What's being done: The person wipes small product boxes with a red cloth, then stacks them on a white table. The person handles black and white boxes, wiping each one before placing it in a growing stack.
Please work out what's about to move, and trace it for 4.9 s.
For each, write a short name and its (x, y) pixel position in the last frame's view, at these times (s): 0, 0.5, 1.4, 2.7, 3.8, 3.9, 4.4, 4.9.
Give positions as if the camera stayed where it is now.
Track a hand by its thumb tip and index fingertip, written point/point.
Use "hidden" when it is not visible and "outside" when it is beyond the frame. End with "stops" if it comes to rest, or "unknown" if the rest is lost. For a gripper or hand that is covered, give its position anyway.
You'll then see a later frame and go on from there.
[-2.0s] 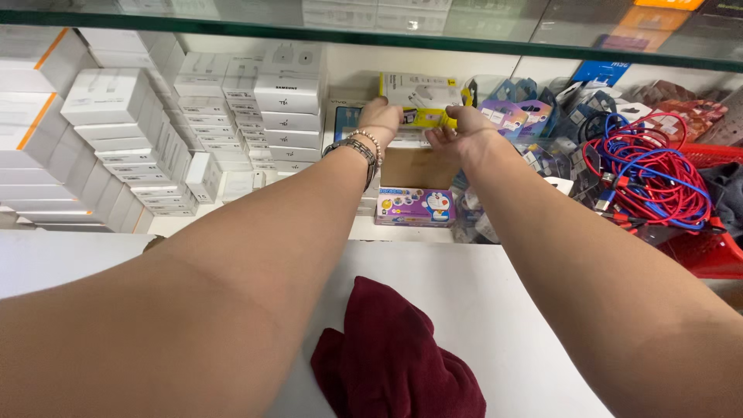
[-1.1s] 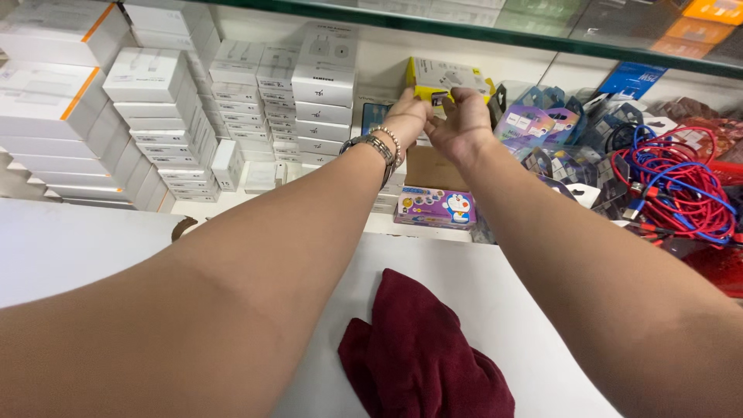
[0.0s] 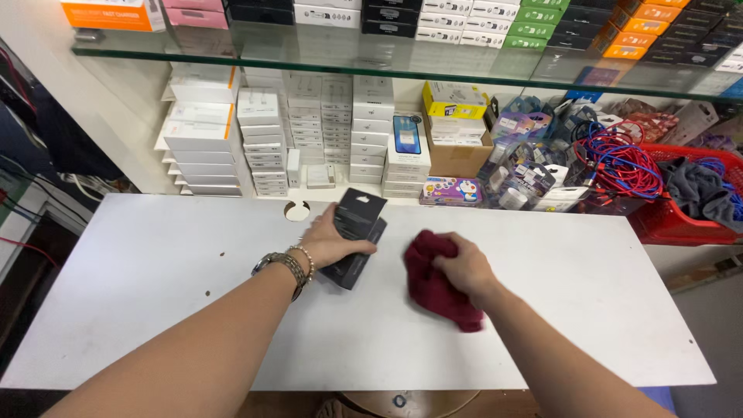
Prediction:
red cloth: (439, 279) (421, 247) (470, 226) (446, 197) (509, 265) (502, 313) (489, 308) (489, 308)
black HDMI capture box: (352, 237) (368, 246) (413, 221) (420, 185) (502, 170) (502, 166) (662, 85) (683, 29)
left hand: (381, 253)/(337, 199) (385, 261)/(377, 211) (407, 185)/(419, 201) (446, 138)/(426, 160) (475, 80)/(515, 124) (461, 85)/(506, 121) (546, 78)/(545, 111) (607, 61)/(618, 11)
right hand: (425, 258)/(428, 231) (408, 205)/(395, 207) (487, 186)/(449, 191) (457, 145)/(450, 144) (529, 226)/(535, 225) (498, 271)/(517, 266) (673, 101)/(698, 94) (683, 45)/(725, 27)

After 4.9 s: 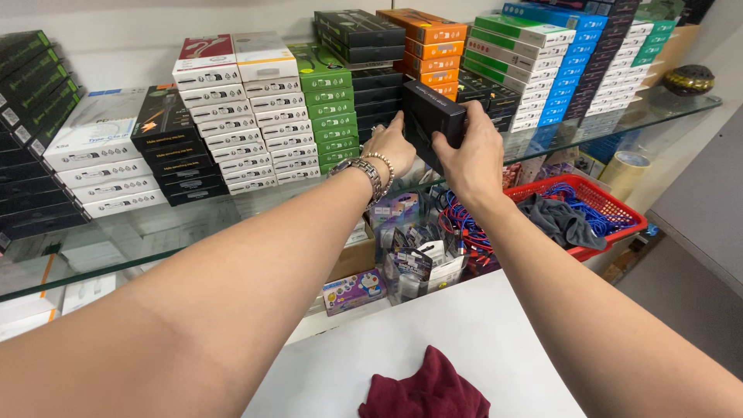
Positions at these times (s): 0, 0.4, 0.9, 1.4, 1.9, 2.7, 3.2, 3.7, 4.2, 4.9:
black HDMI capture box: (431, 123) (427, 120) (428, 119) (428, 124) (427, 133) (452, 141) (432, 125) (427, 117) (426, 165) (316, 316)
left hand: (403, 148)/(397, 107) (390, 161)/(382, 120) (385, 170)/(393, 117) (386, 182)/(388, 117) (383, 170)/(393, 127) (386, 163)/(401, 118) (380, 172)/(398, 117) (370, 184)/(377, 141) (408, 169)/(408, 184) (278, 325)/(277, 331)
right hand: (437, 135)/(459, 115) (429, 123)/(457, 104) (431, 120)/(457, 105) (430, 134)/(457, 112) (431, 138)/(457, 117) (460, 155)/(481, 136) (439, 122)/(464, 108) (428, 114)/(451, 92) (441, 171)/(459, 162) (322, 314)/(338, 307)

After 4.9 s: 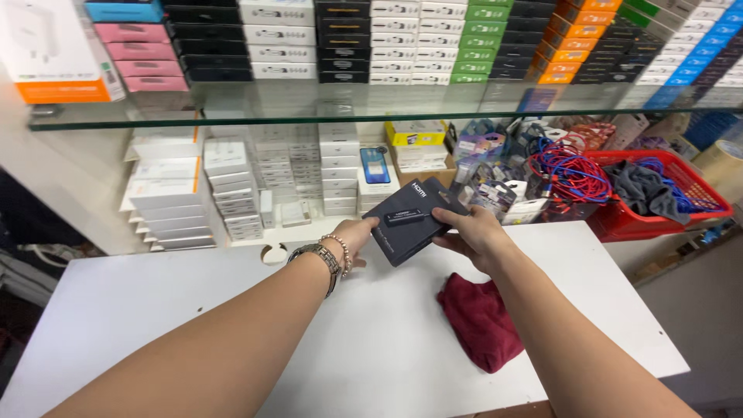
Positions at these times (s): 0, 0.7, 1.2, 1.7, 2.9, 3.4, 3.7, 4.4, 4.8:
black HDMI capture box: (413, 219) (399, 180) (422, 127) (418, 126) (418, 119) stops
left hand: (376, 221)/(367, 229) (358, 195)/(367, 199) (407, 148)/(402, 140) (401, 143)/(395, 142) (376, 171)/(374, 165) (274, 209)/(273, 214) (269, 213)/(275, 222) (301, 222)/(300, 224) (283, 213)/(285, 224)
right hand: (433, 213)/(441, 213) (428, 204)/(423, 209) (417, 143)/(417, 146) (439, 128)/(438, 135) (389, 164)/(379, 167) (317, 202)/(310, 212) (304, 205)/(304, 213) (311, 211)/(310, 215) (313, 205)/(310, 200)

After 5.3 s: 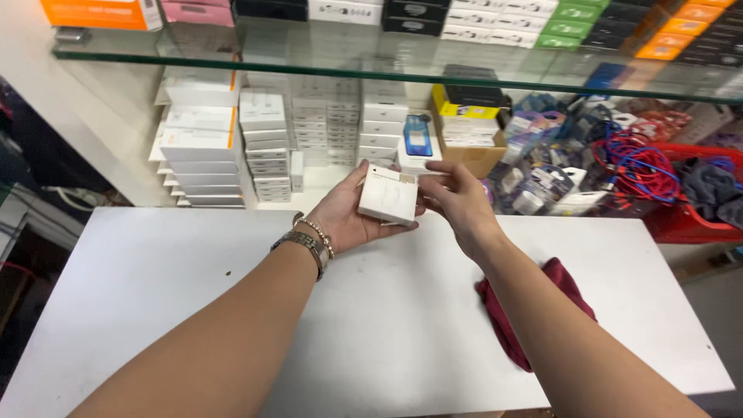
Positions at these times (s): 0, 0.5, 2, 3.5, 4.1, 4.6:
red cloth: (528, 313) (517, 250) (562, 189) (578, 180) (553, 165) (475, 185)
small flat white box with tan label: (389, 194) (451, 215) (503, 166) (524, 163) (485, 158) (434, 186)
left hand: (363, 155)/(408, 172) (432, 176)/(470, 188) (530, 140)/(506, 119) (550, 160)/(550, 158) (453, 126)/(485, 131) (429, 168)/(448, 164)
right hand: (426, 184)/(429, 169) (520, 231)/(526, 230) (581, 143)/(526, 140) (613, 147)/(574, 136) (597, 152)/(544, 140) (512, 186)/(523, 145)

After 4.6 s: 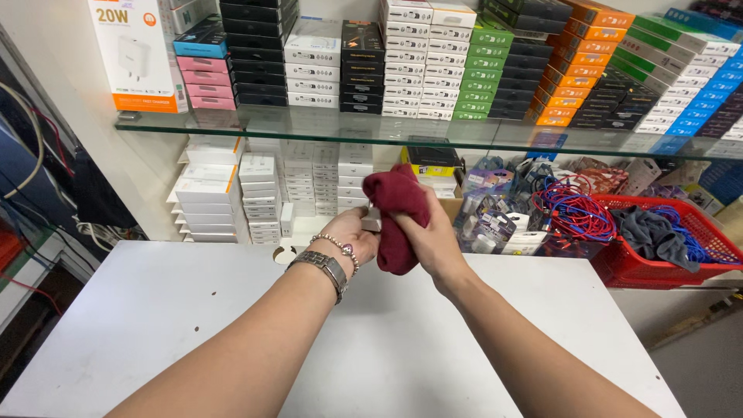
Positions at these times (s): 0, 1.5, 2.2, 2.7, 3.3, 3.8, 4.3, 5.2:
red cloth: (397, 217) (461, 339) (461, 339) (461, 339) (461, 339) (461, 339) (472, 327) (442, 257)
small flat white box with tan label: (371, 221) (408, 281) stops
small white cable box: (287, 218) (287, 218) (287, 218) (290, 212) (303, 210) (326, 235) (388, 249) (431, 251)
left hand: (365, 206)/(383, 205) (319, 255)/(318, 263) (305, 218)/(301, 217) (307, 244)/(302, 232) (308, 225)/(299, 227) (325, 214)/(330, 234) (364, 220)/(391, 240) (445, 264)/(430, 236)
right hand: (403, 209)/(415, 184) (367, 255)/(383, 240) (313, 220)/(314, 208) (292, 215)/(294, 204) (314, 212)/(312, 198) (344, 229)/(343, 219) (444, 327)/(470, 296) (462, 235)/(449, 234)

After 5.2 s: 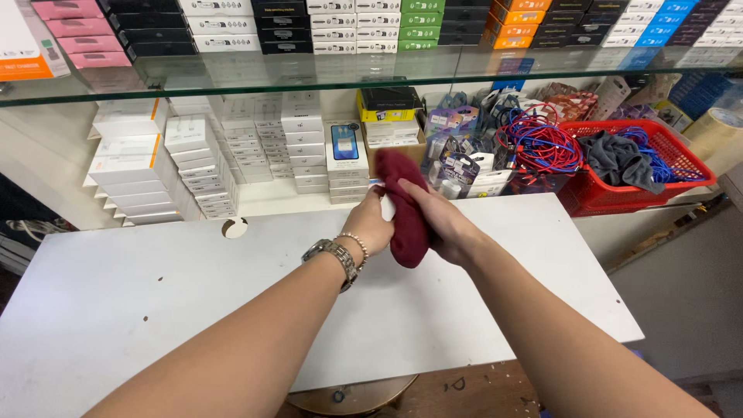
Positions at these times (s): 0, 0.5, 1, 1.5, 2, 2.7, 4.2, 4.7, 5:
red cloth: (403, 209) (398, 220) (466, 260) (451, 264) hidden hidden hidden hidden hidden
small white cable box: (385, 206) (361, 204) (365, 232) stops
stack of small white cable boxes: (203, 168) (203, 168) (203, 168) (203, 168) (203, 168) (203, 168) (221, 157) stops
left hand: (403, 217)/(387, 187) (368, 180)/(373, 186) (366, 224)/(353, 231) (323, 214)/(316, 225) (222, 193)/(215, 199) (237, 195)/(243, 201) (236, 197)/(242, 199) (216, 190)/(220, 198) (207, 174)/(219, 186)
right hand: (417, 184)/(405, 184) (394, 209)/(399, 187) (444, 264)/(463, 238) (372, 195)/(378, 189) (262, 173)/(260, 186) (245, 169)/(249, 189) (244, 161)/(242, 177) (241, 159)/(241, 177) (243, 153)/(246, 181)

